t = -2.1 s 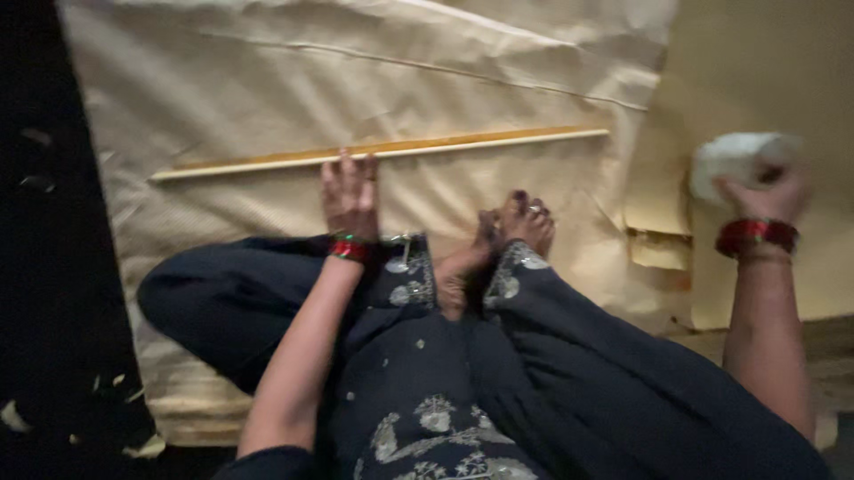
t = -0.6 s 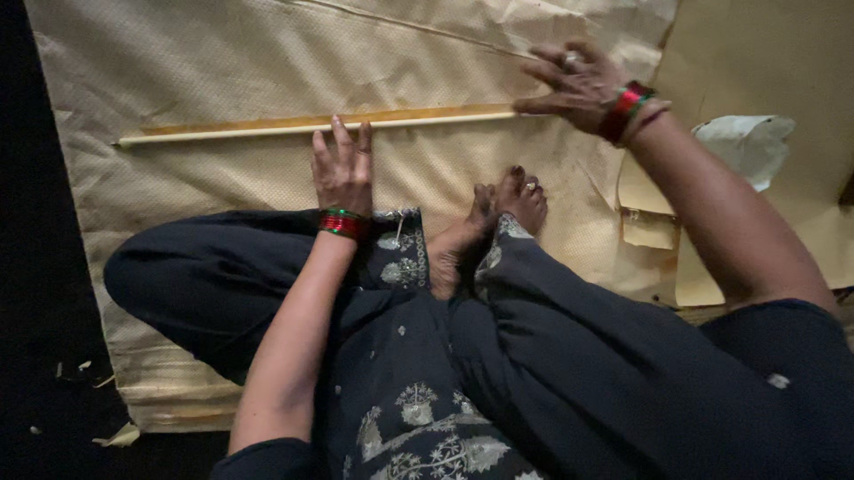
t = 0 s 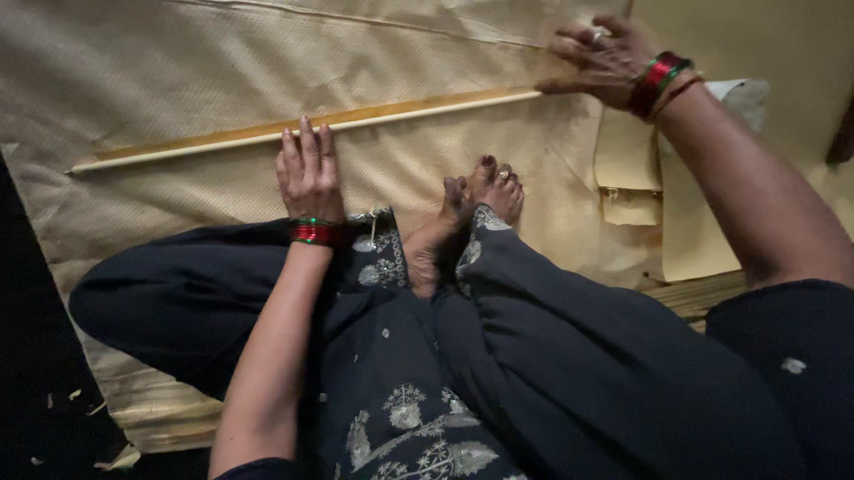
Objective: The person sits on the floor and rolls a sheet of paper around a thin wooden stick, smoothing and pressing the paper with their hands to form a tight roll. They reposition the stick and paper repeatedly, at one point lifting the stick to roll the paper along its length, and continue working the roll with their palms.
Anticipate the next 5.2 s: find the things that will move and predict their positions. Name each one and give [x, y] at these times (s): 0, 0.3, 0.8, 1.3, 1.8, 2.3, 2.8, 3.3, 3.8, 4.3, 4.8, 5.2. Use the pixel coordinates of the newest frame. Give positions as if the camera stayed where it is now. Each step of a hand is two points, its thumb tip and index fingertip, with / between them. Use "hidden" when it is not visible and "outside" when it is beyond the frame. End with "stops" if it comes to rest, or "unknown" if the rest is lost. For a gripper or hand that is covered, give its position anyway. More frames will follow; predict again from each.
thin stick wrapped in tan paper: [315, 129] [311, 133] [314, 131] [319, 132] [319, 130] [323, 129] [325, 135] [329, 136] [330, 134] [331, 131] [335, 128] [339, 126]
left hand: [326, 155]/[321, 123] [322, 159]/[320, 128] [317, 160]/[316, 130] [312, 163]/[312, 131] [317, 159]/[313, 129] [315, 161]/[319, 127] [326, 163]/[328, 130] [335, 161]/[335, 131] [335, 161]/[337, 130] [339, 158]/[340, 127] stops
right hand: [582, 75]/[540, 88] [586, 76]/[548, 88] [612, 71]/[570, 88] [681, 142]/[721, 128] [668, 138]/[701, 131] [568, 124]/[564, 97] [559, 123]/[557, 94] [598, 118]/[585, 97] [505, 150]/[509, 99] [482, 151]/[488, 95] [436, 161]/[421, 100] [451, 121]/[412, 99]

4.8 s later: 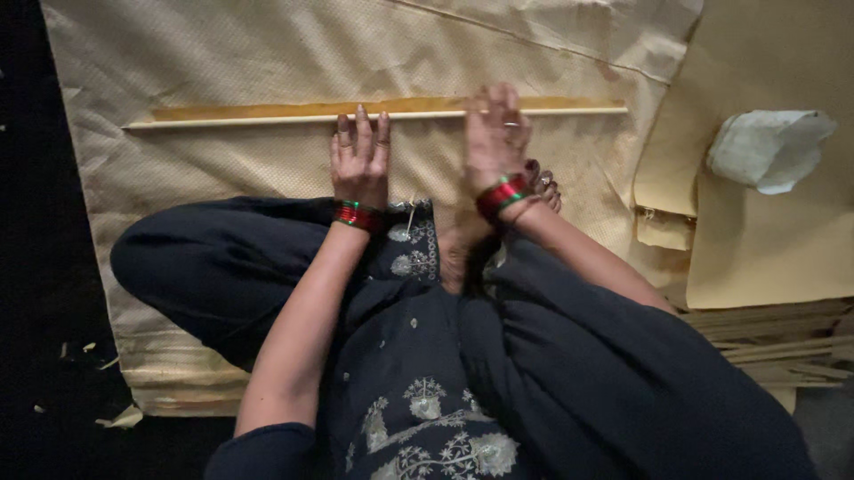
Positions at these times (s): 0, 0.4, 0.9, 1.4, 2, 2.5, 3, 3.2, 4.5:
thin stick wrapped in tan paper: [378, 116] [381, 115] [388, 115] [393, 113] [382, 126] [378, 66] outside outside [386, 59]
left hand: [378, 143]/[382, 112] [380, 143]/[386, 111] [383, 143]/[387, 112] [383, 144]/[388, 112] [360, 122]/[315, 77] [337, 3]/outside outside outside [295, 0]/outside
right hand: [472, 161]/[467, 99] [491, 124]/[457, 97] [450, 116]/[437, 99] [440, 106]/[415, 96] [416, 103]/[443, 39] [465, 13]/outside outside outside [524, 60]/outside

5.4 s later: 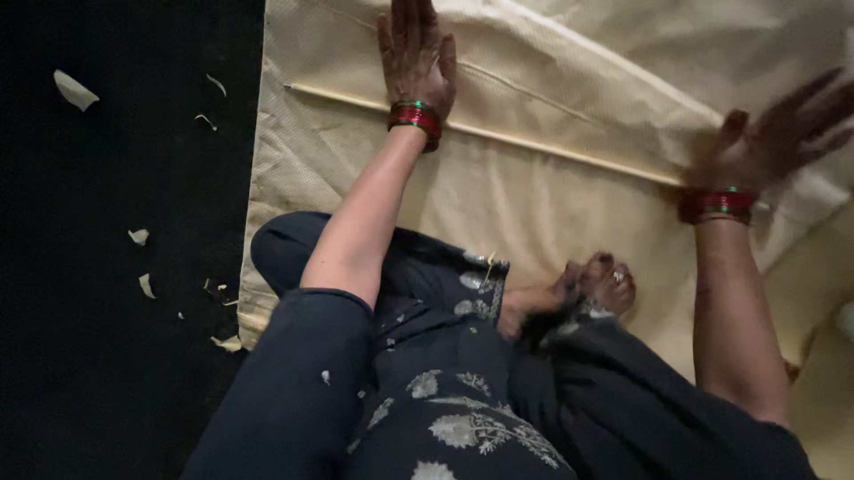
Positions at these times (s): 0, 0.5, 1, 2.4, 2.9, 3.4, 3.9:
thin stick wrapped in tan paper: [523, 143] [503, 177] [519, 136] [508, 166] [500, 137] [511, 170] [506, 179]
left hand: [449, 45]/outside [381, 113]/[352, 70] [411, 8]/outside [386, 127]/[356, 83] [443, 58]/[418, 4] [429, 154]/[405, 123] [416, 115]/[380, 76]
right hand: [726, 120]/[820, 86] [654, 218]/[724, 189] [712, 145]/[782, 117] [658, 213]/[721, 199] [677, 150]/[763, 115] [628, 221]/[711, 197] [667, 179]/[741, 152]

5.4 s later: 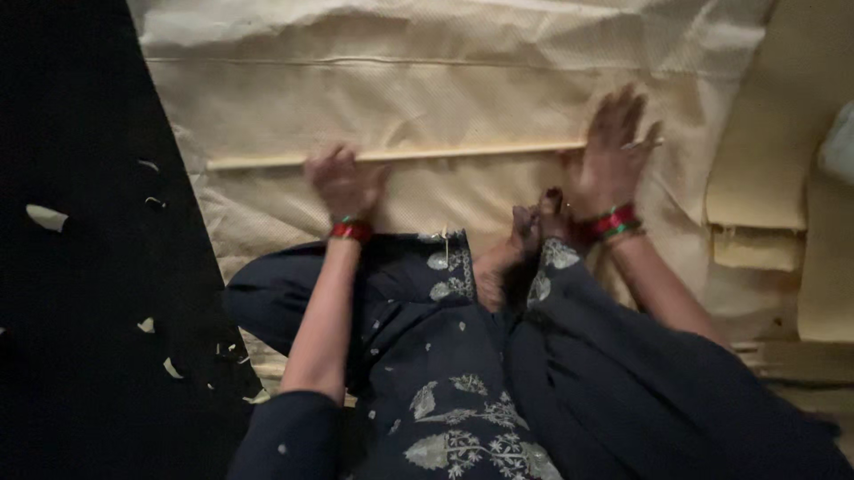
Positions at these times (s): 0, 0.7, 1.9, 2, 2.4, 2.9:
thin stick wrapped in tan paper: [438, 153] [447, 81] [426, 123] [427, 150] [459, 173] [458, 124]
left hand: [392, 162]/[355, 143] [306, 43]/[252, 13] [458, 86]/[418, 42] [462, 160]/[429, 105] [382, 180]/[341, 155] [362, 72]/[317, 41]
right hand: [555, 155]/[593, 102] [466, 23]/outside [557, 75]/[612, 12] [559, 136]/[608, 79] [574, 149]/[625, 102] [579, 33]/outside

